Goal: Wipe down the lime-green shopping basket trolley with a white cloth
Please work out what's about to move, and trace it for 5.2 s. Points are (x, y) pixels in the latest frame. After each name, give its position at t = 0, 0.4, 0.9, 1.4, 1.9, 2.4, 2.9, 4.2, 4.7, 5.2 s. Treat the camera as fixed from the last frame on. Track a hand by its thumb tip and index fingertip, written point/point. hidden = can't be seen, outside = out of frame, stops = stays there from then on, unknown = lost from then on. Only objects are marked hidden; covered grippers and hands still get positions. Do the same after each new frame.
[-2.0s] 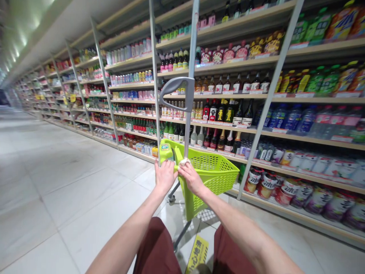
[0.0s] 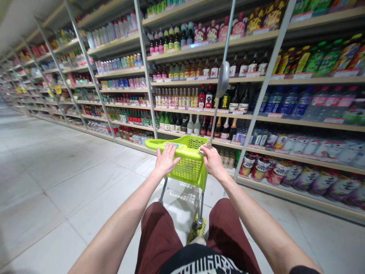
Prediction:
lime-green shopping trolley: (185, 163) (188, 163) (188, 163) (190, 162) (191, 161) (196, 161) (196, 160) (194, 160) (197, 159) (197, 157)
white cloth: (203, 148) (199, 144) (194, 143) (195, 143) (191, 144) (186, 144) (191, 146) (188, 149) (192, 150) (202, 147)
left hand: (182, 159)/(180, 147) (184, 160)/(186, 148) (180, 159)/(181, 146) (179, 160)/(179, 147) (180, 159)/(179, 147) (179, 159)/(180, 148) (189, 156)/(190, 141) (187, 150)/(190, 144) (189, 150)/(193, 144) (201, 153)/(206, 143)
right hand: (206, 156)/(199, 150) (198, 154)/(191, 148) (195, 151)/(188, 148) (196, 152)/(190, 148) (195, 151)/(190, 145) (190, 151)/(185, 145) (193, 151)/(191, 140) (222, 153)/(221, 144) (219, 153)/(217, 144) (205, 153)/(202, 146)

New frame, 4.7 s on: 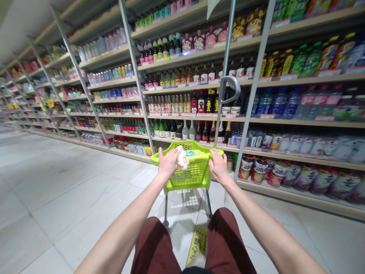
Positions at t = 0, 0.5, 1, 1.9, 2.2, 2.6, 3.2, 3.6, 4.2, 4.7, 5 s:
white cloth: (182, 159) (192, 155) (200, 156) (183, 157) (197, 156) (181, 159) (169, 161) (198, 156) (180, 158) (170, 160) (173, 164)
left hand: (178, 160)/(183, 153) (191, 162)/(196, 151) (203, 162)/(201, 150) (182, 161)/(186, 153) (195, 160)/(198, 153) (181, 161)/(185, 155) (169, 162)/(173, 155) (199, 159)/(200, 152) (177, 159)/(181, 153) (167, 162)/(170, 156) (170, 165)/(173, 160)
right hand: (211, 161)/(208, 150) (195, 163)/(192, 154) (208, 161)/(204, 154) (213, 161)/(210, 154) (205, 162)/(201, 154) (214, 159)/(212, 152) (211, 160)/(208, 154) (204, 160)/(200, 153) (209, 161)/(205, 154) (202, 163)/(200, 154) (206, 167)/(204, 156)

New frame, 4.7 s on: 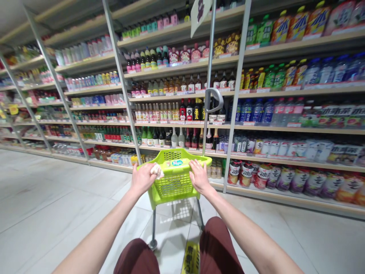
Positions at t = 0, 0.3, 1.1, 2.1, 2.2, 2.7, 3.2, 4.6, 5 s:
lime-green shopping trolley: (173, 179) (173, 181) (171, 184) (173, 182) (172, 180) (174, 178) (175, 176) (176, 171) (174, 169)
white cloth: (157, 171) (160, 175) (178, 179) (184, 174) (189, 174) (201, 172) (202, 170) (170, 175) (168, 175)
left hand: (153, 173)/(157, 166) (157, 177)/(160, 170) (173, 181)/(181, 172) (183, 177)/(188, 167) (187, 176)/(191, 166) (197, 175)/(202, 165) (198, 174)/(202, 164) (168, 176)/(172, 168) (166, 176)/(170, 169)
right hand: (191, 172)/(188, 163) (194, 175)/(192, 164) (191, 167)/(189, 163) (208, 164)/(203, 159) (205, 166)/(200, 160) (211, 166)/(209, 160) (209, 170)/(207, 163) (202, 170)/(198, 162) (198, 173)/(194, 164)

